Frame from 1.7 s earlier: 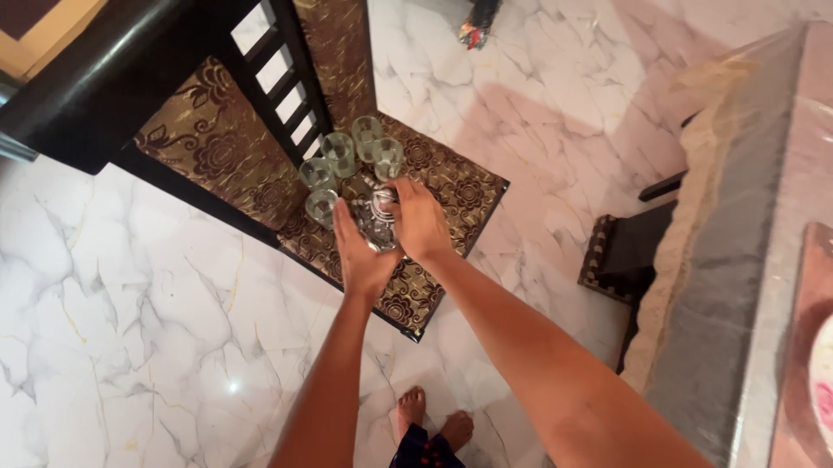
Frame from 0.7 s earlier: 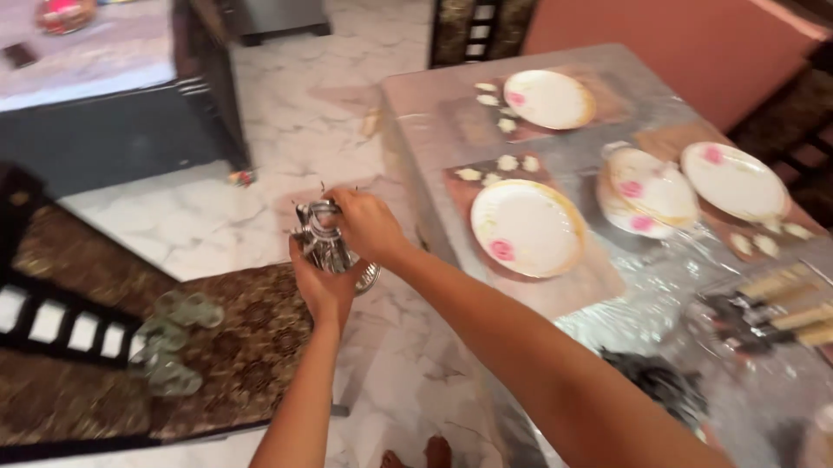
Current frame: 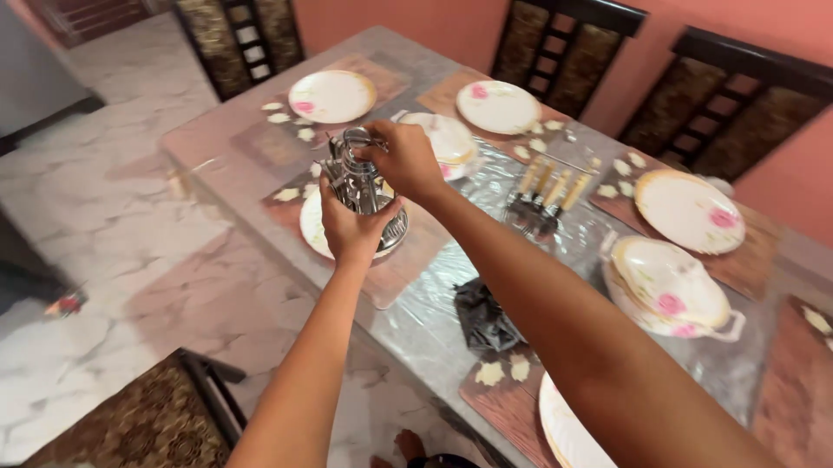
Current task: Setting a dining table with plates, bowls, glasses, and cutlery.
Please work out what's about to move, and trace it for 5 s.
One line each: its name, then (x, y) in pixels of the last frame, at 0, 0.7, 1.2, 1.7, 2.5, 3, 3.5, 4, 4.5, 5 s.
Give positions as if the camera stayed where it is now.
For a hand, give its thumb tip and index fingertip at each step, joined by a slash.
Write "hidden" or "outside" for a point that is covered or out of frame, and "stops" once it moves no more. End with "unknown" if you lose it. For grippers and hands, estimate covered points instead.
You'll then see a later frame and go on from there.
steel cutlery stand with spoons and forks: (363, 189) (504, 192) (491, 196) (479, 202) (472, 202) (481, 206) (489, 204) (516, 195) (513, 188) (518, 194)
wire rack of cream-handled cutlery: (547, 199) (547, 199) (547, 199) (547, 199) (547, 199) (539, 209) (545, 212) (572, 222) stops
left hand: (403, 200)/(329, 169) (527, 211)/(475, 166) (508, 208)/(474, 167) (494, 209)/(467, 173) (482, 218)/(460, 179) (503, 181)/(508, 167) (502, 178)/(506, 176) (530, 165)/(533, 165) (530, 155)/(534, 155) (530, 157)/(538, 162)
right hand: (359, 152)/(363, 130) (519, 158)/(528, 143) (510, 164)/(517, 154) (497, 177)/(500, 164) (485, 188)/(500, 172) (581, 162)/(588, 156) (593, 172)/(591, 170) (624, 183)/(622, 183) (623, 182)/(622, 182) (623, 189)/(623, 166)

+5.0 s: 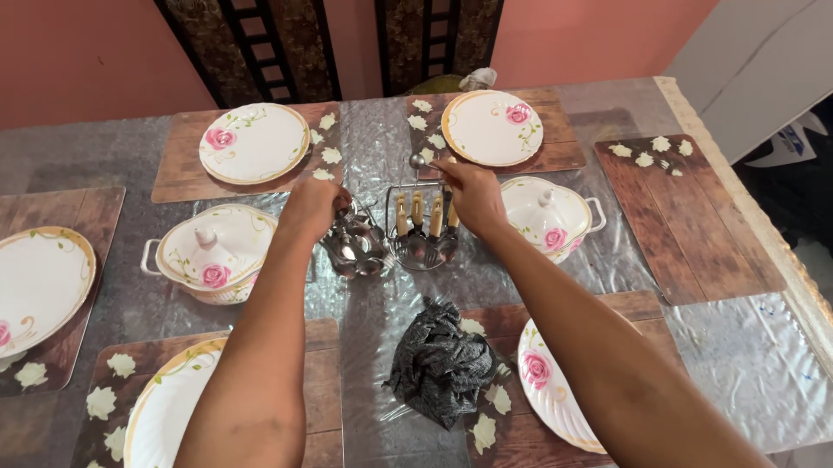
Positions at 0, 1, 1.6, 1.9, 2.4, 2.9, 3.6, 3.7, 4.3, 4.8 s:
steel cutlery stand with spoons and forks: (354, 239) (340, 247) (335, 232) stops
dark grey cloth: (440, 363) (440, 363) (423, 378) (425, 352) (435, 347) (430, 346) (429, 350) (429, 349) (430, 350) (431, 324)
steel spoon: hidden hidden hidden hidden hidden hidden hidden (344, 292) (358, 317) (360, 312)
left hand: (336, 202)/(348, 199) (323, 209)/(325, 193) (362, 261)/(334, 260) (349, 253)/(335, 258) (342, 255)/(326, 261) (335, 258)/(324, 252) (337, 252)/(325, 257) (336, 251)/(327, 261) (351, 329)/(353, 312) (318, 316)/(320, 317)
right hand: (450, 181)/(434, 159) (465, 221)/(462, 188) (428, 369)/(414, 349) (449, 320)/(450, 304) (427, 388)/(427, 319) (429, 379)/(424, 326) (430, 378)/(424, 330) (429, 376)/(425, 330) (440, 365)/(427, 332) (461, 309)/(454, 292)

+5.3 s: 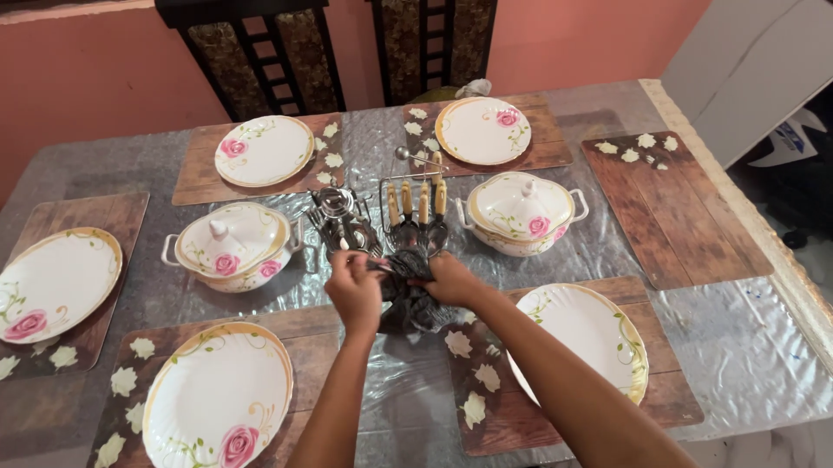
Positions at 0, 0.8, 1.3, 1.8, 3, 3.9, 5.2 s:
dark grey cloth: (414, 294) (423, 249) (416, 260) (432, 299) (429, 298) (425, 318) (459, 297)
steel spoon: (376, 265) (393, 269) (398, 242) (404, 267) hidden (411, 313) (373, 328)
left hand: (362, 256)/(373, 260) (392, 271)/(386, 265) (392, 224)/(391, 226) (401, 251)/(408, 250) (429, 318)/(422, 313) (410, 283)/(406, 284) (344, 236)/(325, 228)
right hand: (411, 283)/(425, 276) (415, 246)/(440, 252) (404, 272)/(422, 268) (418, 298)/(435, 288) (448, 285)/(428, 266) (430, 321)/(434, 304) (480, 305)/(469, 285)

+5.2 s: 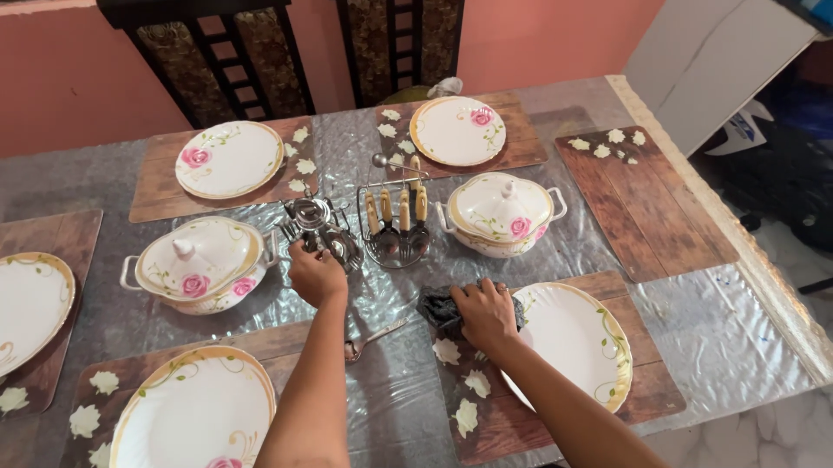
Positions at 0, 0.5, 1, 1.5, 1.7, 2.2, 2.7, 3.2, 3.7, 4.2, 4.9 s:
dark grey cloth: (449, 309) (440, 310) (416, 302) (421, 329) (419, 319) (433, 332) (454, 300) (474, 301) (463, 316) (459, 311) (449, 318)
steel spoon: hidden (333, 274) (390, 288) (380, 297) (383, 292) (384, 298) (425, 305) (382, 342) (378, 350) stops
left hand: (325, 252)/(305, 245) (323, 264)/(320, 250) (398, 280)/(395, 259) (354, 265)/(345, 254) (370, 267)/(361, 253) (366, 283)/(375, 283) (433, 324)/(435, 316) (363, 343)/(375, 333) (339, 329)/(340, 310) (328, 249)/(321, 240) (313, 254)/(317, 258)
right hand: (471, 317)/(458, 296) (461, 316)/(450, 296) (406, 320)/(413, 292) (410, 327)/(424, 309) (409, 327)/(412, 304) (422, 299)/(438, 295) (468, 252)/(467, 275) (482, 255)/(487, 259) (459, 275)/(470, 276) (452, 277)/(467, 277) (437, 286)/(455, 283)

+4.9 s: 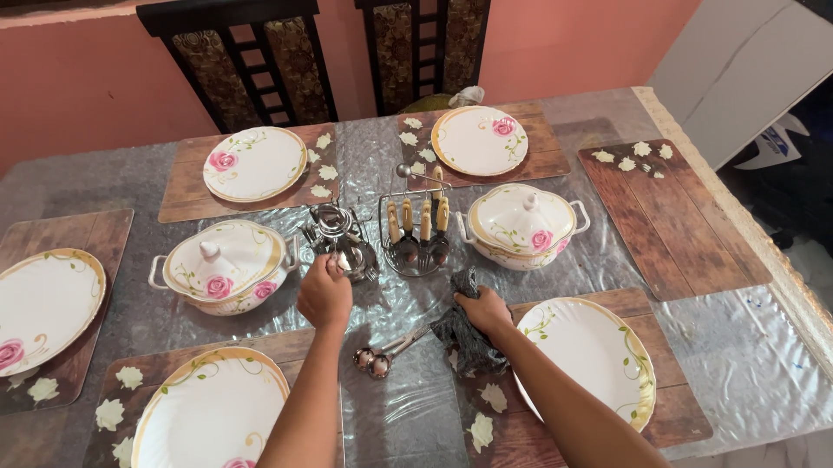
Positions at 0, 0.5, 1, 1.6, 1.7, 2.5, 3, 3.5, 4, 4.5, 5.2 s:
dark grey cloth: (467, 329) (459, 326) (427, 302) (435, 297) (432, 291) (436, 270) (436, 316) (435, 286) (421, 307) (449, 328) (453, 315)
steel spoon: (338, 264) (349, 269) (392, 262) (401, 276) (400, 267) (377, 259) (355, 269) (399, 292) (400, 271) (378, 281) (407, 349)
left hand: (333, 261)/(336, 265) (362, 279)/(360, 286) (400, 258)/(398, 250) (402, 266)/(394, 252) (403, 270)/(395, 264) (396, 267)/(402, 255) (323, 262)/(317, 255) (414, 290)/(407, 285) (401, 251)/(401, 243) (353, 243)/(355, 232) (395, 352)/(398, 335)
right hand: (456, 296)/(473, 293) (449, 292)/(463, 287) (407, 307)/(415, 288) (454, 300)/(447, 284) (455, 298)/(447, 282) (433, 253)/(450, 254) (418, 310)/(426, 294) (420, 259)/(451, 268) (406, 328)/(429, 308) (473, 351)/(460, 321) (470, 316)/(468, 293)

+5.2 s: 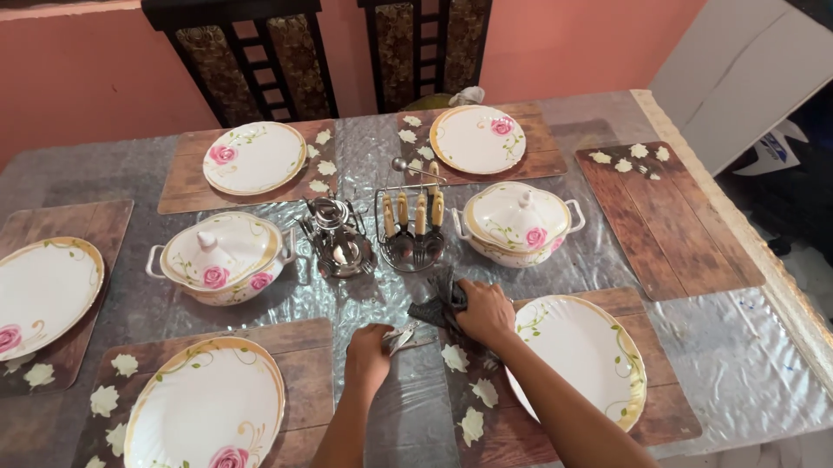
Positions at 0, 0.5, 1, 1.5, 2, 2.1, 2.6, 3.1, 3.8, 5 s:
dark grey cloth: (445, 307) (455, 325) (457, 320) (439, 279) (443, 314) (435, 302) (453, 263) (435, 274) (425, 295) (445, 313)
steel spoon: (400, 341) (385, 366) stops
steel spoon: hidden hidden (353, 247) (411, 279) (388, 266) (386, 268) (418, 289) (418, 286) (392, 260) (373, 290)
left hand: (388, 343)/(391, 327) (354, 270)/(351, 258) (367, 251)/(367, 256) (396, 256)/(400, 255) (393, 262)/(392, 264) (388, 261)/(389, 261) (405, 301)/(404, 301) (420, 279)/(425, 280) (407, 257)/(401, 255) (339, 309)/(331, 303)
right hand: (461, 308)/(460, 286) (455, 346)/(450, 318) (453, 342)/(448, 316) (440, 278)/(443, 262) (420, 312)/(432, 290) (417, 306)/(433, 280) (451, 255)/(479, 246) (432, 249)/(430, 250) (415, 304)/(433, 295) (445, 310)/(466, 276)

